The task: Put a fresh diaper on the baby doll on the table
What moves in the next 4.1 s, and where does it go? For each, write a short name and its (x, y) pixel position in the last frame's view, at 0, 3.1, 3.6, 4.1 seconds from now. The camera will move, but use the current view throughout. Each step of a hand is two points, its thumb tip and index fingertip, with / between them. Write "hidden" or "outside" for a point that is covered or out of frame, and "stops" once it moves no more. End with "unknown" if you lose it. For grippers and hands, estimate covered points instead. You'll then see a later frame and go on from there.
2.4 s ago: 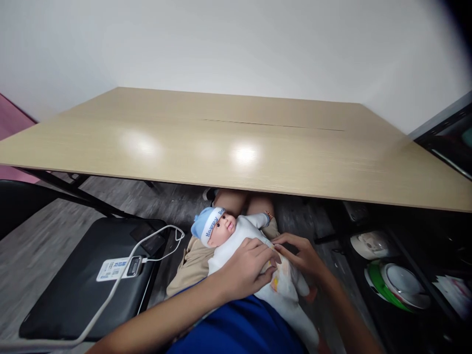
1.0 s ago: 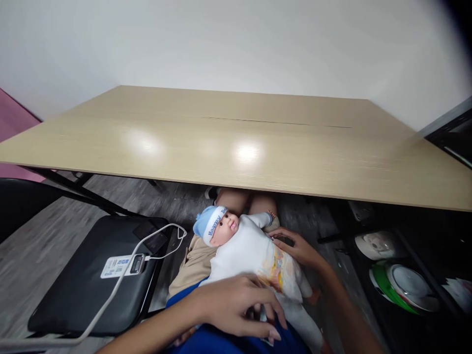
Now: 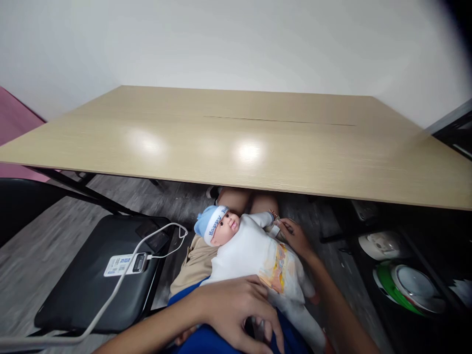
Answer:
baby doll in white outfit and blue cap: (244, 252) (224, 249) (223, 247) (226, 252)
white diaper with orange print: (285, 270) (267, 218) (264, 215) (262, 211)
left hand: outside (299, 277)/(286, 273) (298, 272)/(283, 268) (298, 283)/(285, 278)
right hand: (277, 221)/(274, 225) (276, 208)/(278, 209) unknown

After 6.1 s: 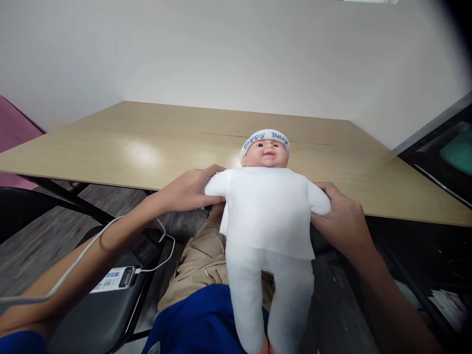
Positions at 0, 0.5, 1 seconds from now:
baby doll in white outfit and blue cap: (268, 218) (254, 202) (248, 177)
left hand: (225, 198)/(227, 174) (220, 190)/(223, 173) (220, 170)/(216, 161)
right hand: (305, 205)/(307, 191) (294, 198)/(300, 193) (276, 177)/(286, 176)

